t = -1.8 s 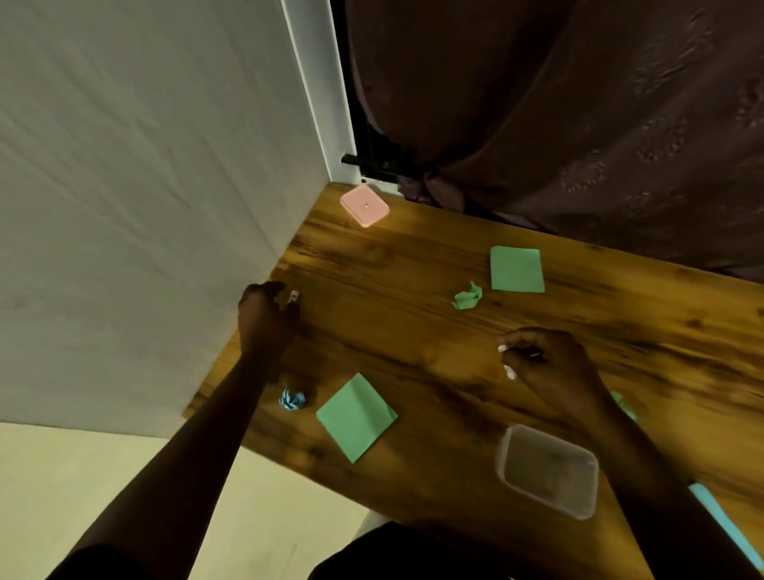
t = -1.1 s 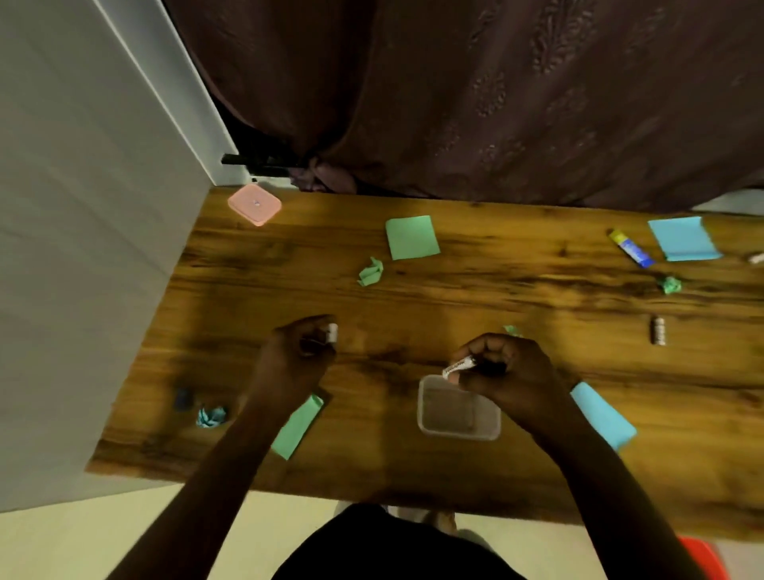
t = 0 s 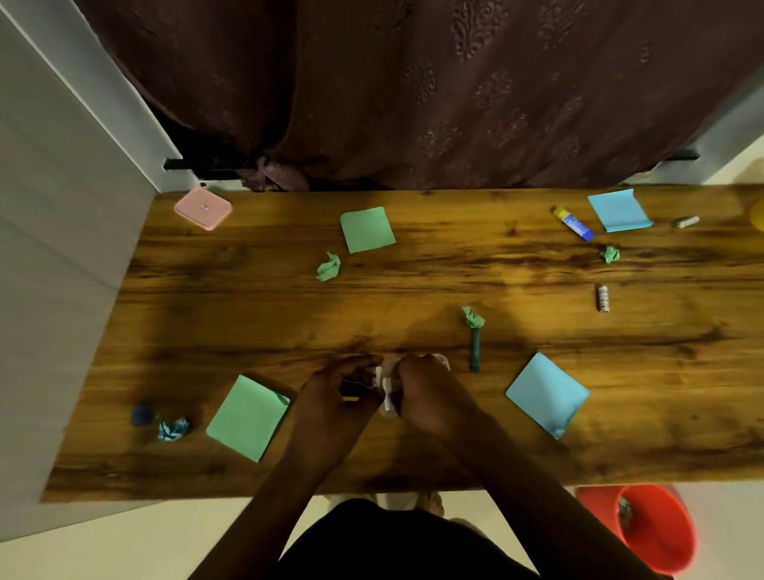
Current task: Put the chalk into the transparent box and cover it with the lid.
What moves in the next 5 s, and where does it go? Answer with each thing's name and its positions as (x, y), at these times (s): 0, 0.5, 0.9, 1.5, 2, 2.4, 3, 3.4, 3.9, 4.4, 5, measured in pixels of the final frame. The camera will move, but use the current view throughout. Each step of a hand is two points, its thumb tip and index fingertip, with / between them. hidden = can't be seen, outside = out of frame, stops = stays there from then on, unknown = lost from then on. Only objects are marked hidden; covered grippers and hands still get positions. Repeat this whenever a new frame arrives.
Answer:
white chalk piece: (377, 375) (387, 382) (393, 380) (400, 389) stops
white chalk piece: (603, 298) (603, 298) (603, 298) (603, 298) (603, 298) (603, 298) (610, 295) (629, 285) (604, 277) (445, 338) (363, 387)
white chalk piece: (688, 221) (688, 221) (688, 221) (688, 221) (688, 221) (688, 221) (688, 221) (679, 232) (643, 260) (493, 356) (409, 379)
left hand: (382, 390)/(385, 364) (395, 397)/(388, 366) (372, 390)/(371, 369) (413, 353)/(418, 330) (566, 339)/(572, 319) (632, 304)/(612, 282) (617, 300)/(611, 291) (640, 293)/(639, 279) (614, 290)/(617, 270) (456, 353)/(457, 326) (369, 409)/(367, 393)
right hand: (388, 383)/(387, 381) (396, 377)/(396, 366) (394, 380)/(390, 379) (437, 351)/(436, 355) (616, 320)/(615, 317) (684, 316)/(680, 316) (709, 249)/(701, 237) (702, 231)/(692, 227) (660, 261)/(649, 253) (498, 354)/(496, 334) (407, 385)/(410, 371)

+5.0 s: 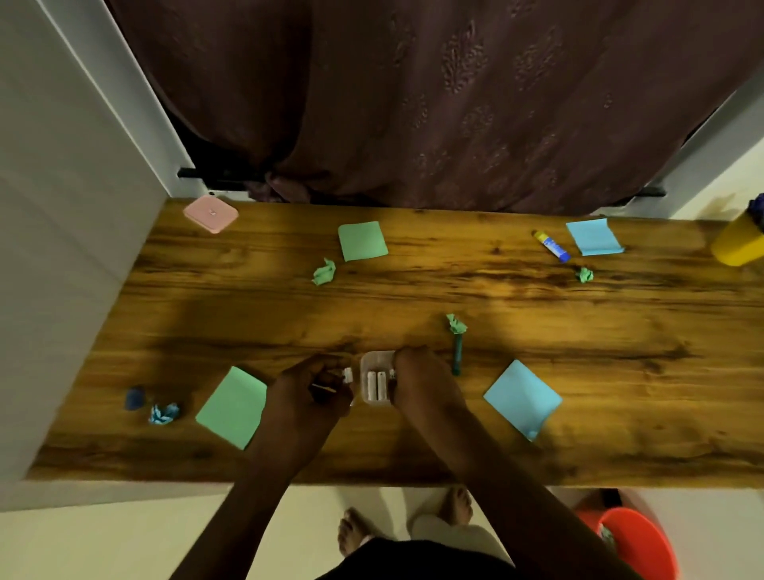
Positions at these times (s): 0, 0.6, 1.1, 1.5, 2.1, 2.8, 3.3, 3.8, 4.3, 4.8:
white chalk piece: (347, 375) (381, 363) (388, 371) (394, 377) (401, 384) stops
pink box lid: (210, 213) (210, 213) (210, 213) (210, 213) (210, 213) (210, 213) (210, 210) (213, 211) (285, 257) (382, 351)
left hand: (352, 394)/(350, 377) (385, 376)/(381, 349) (372, 383)/(369, 357) (361, 381)/(357, 370) (295, 337)/(292, 322) (196, 240)/(179, 217) (192, 201)/(177, 181) (182, 208)/(179, 198) (247, 255)/(247, 248) (345, 355)/(346, 337)
right hand: (389, 380)/(393, 367) (390, 355)/(390, 348) (402, 371)/(399, 358) (397, 371)/(397, 354) (347, 315)/(344, 316) (230, 255)/(235, 239) (213, 229)/(224, 207) (221, 226)/(235, 208) (318, 256)/(314, 236) (419, 355)/(412, 334)

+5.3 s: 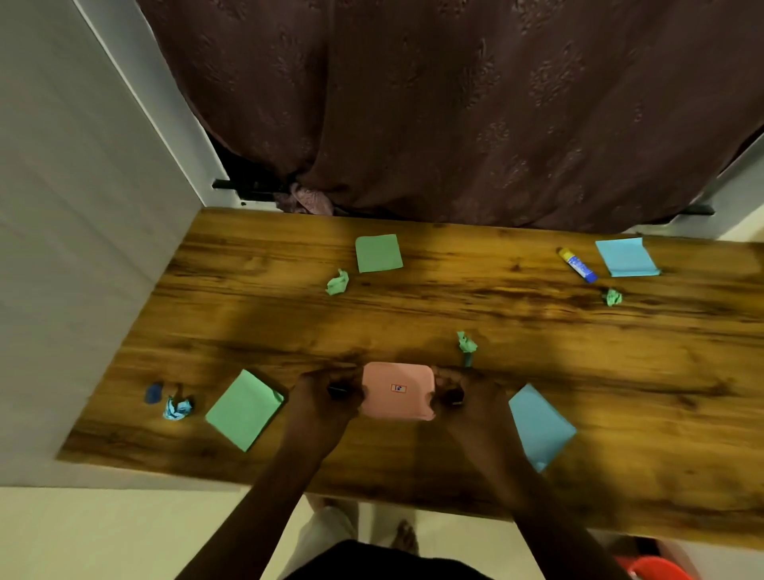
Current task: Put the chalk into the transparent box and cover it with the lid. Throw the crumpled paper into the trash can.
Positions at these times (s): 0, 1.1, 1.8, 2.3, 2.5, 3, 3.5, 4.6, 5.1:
crumpled green paper: (466, 343) (460, 339) (376, 328) (400, 398) (435, 418) (692, 565) outside hidden hidden
crumpled blue paper: (177, 408) (177, 408) (182, 412) (231, 394) (308, 391) (562, 473) outside outside hidden
left hand: (367, 390)/(364, 381) (341, 385)/(344, 391) (184, 417)/(178, 393) (238, 395)/(240, 383) (309, 400)/(317, 383) (580, 503)/(599, 472) outside outside outside
right hand: (429, 396)/(431, 370) (457, 350)/(458, 328) (359, 330)/(357, 313) (371, 394)/(371, 379) (412, 429)/(420, 399) (682, 577)/(692, 562) outside outside outside

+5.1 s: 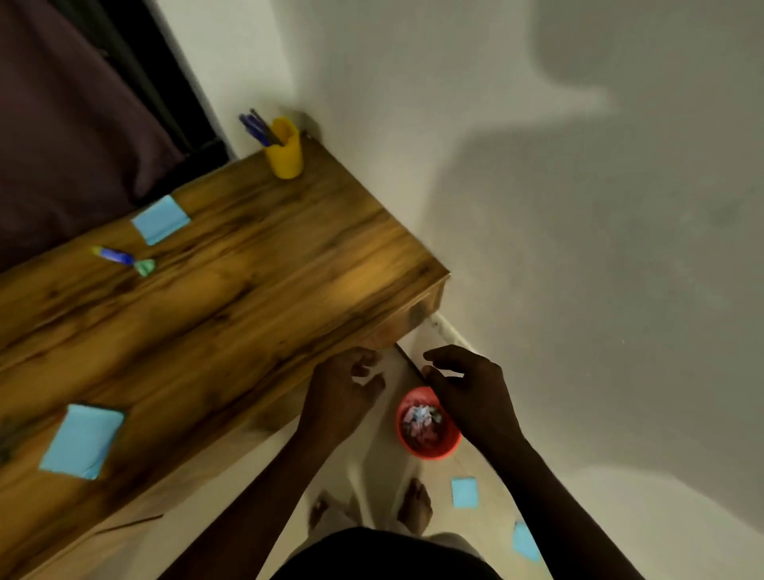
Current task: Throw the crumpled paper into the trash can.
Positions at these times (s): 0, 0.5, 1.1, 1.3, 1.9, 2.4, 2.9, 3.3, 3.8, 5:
crumpled green paper: (144, 267) (144, 267) (144, 267) (144, 267) (130, 281) outside outside (24, 377) (318, 397) hidden
crumpled green paper: outside outside outside outside outside outside outside outside (251, 384) (432, 384)
left hand: (385, 380)/(380, 362) (141, 419)/(130, 409) outside outside outside outside outside outside (232, 394)/(233, 373) (429, 398)/(438, 374)
right hand: (428, 370)/(424, 359) (201, 369)/(200, 354) (63, 346)/(68, 323) (88, 303)/(91, 279) (127, 290)/(108, 280) outside outside outside (307, 410)/(300, 387) (470, 424)/(483, 412)

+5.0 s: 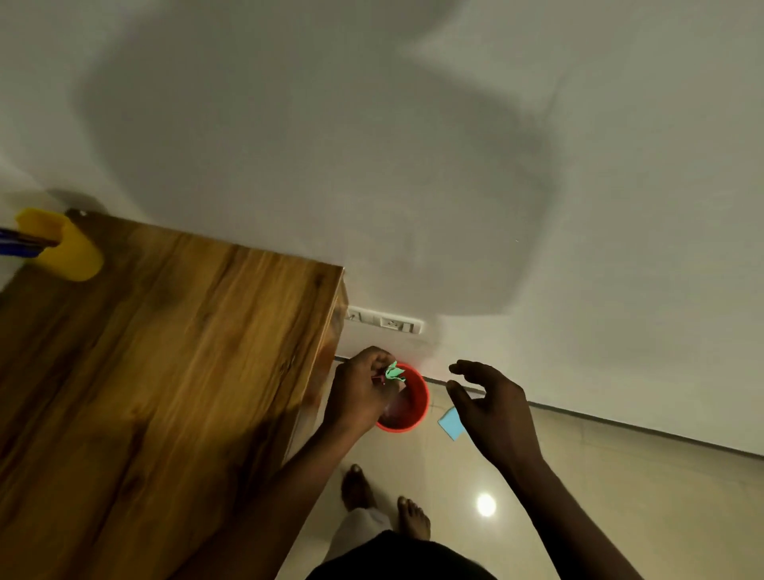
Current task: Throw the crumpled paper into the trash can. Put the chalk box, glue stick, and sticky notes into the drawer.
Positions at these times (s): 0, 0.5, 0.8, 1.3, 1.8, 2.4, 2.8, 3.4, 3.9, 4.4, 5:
left hand: (403, 387)/(395, 361) (386, 367)/(385, 347) (355, 396)/(354, 381) outside outside outside outside outside outside outside outside
right hand: (452, 383)/(454, 365) (431, 382)/(431, 362) (403, 383)/(395, 366) outside outside outside outside outside outside outside outside

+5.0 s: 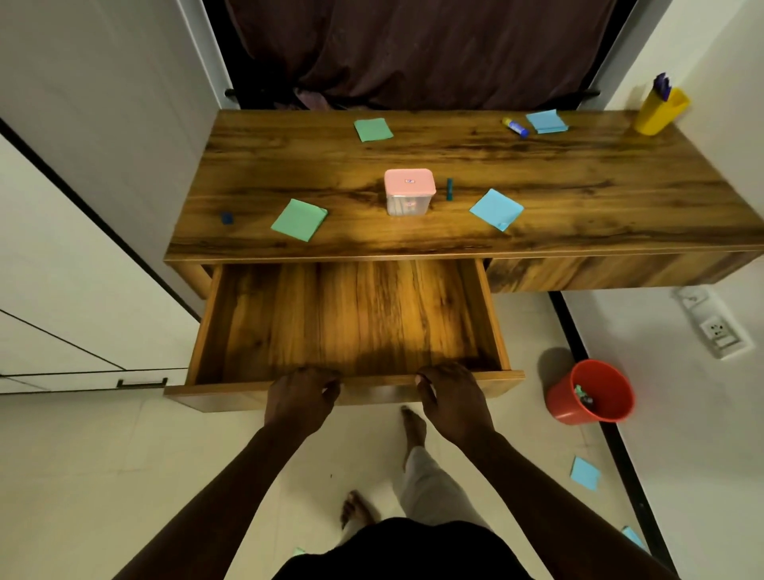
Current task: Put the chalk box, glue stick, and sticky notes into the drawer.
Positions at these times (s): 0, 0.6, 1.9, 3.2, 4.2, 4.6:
transparent plastic box: (408, 205) (408, 205) (400, 205) (293, 293) hidden hidden
pink box lid: (409, 182) (409, 182) (399, 190) (300, 292) (302, 300) (302, 300)
small blue sharpener: (227, 218) (227, 218) (227, 218) (227, 218) (235, 214) (312, 206)
left hand: (338, 382)/(336, 379) (344, 397)/(343, 390) (379, 190)/(381, 191) (261, 290)/(264, 290) (239, 212)/(237, 208) (320, 205)/(314, 195)
right hand: (421, 378)/(422, 379) (421, 397)/(423, 400) (423, 186)/(422, 199) (308, 283)/(312, 282) (346, 267)/(344, 268) (408, 213)/(408, 207)

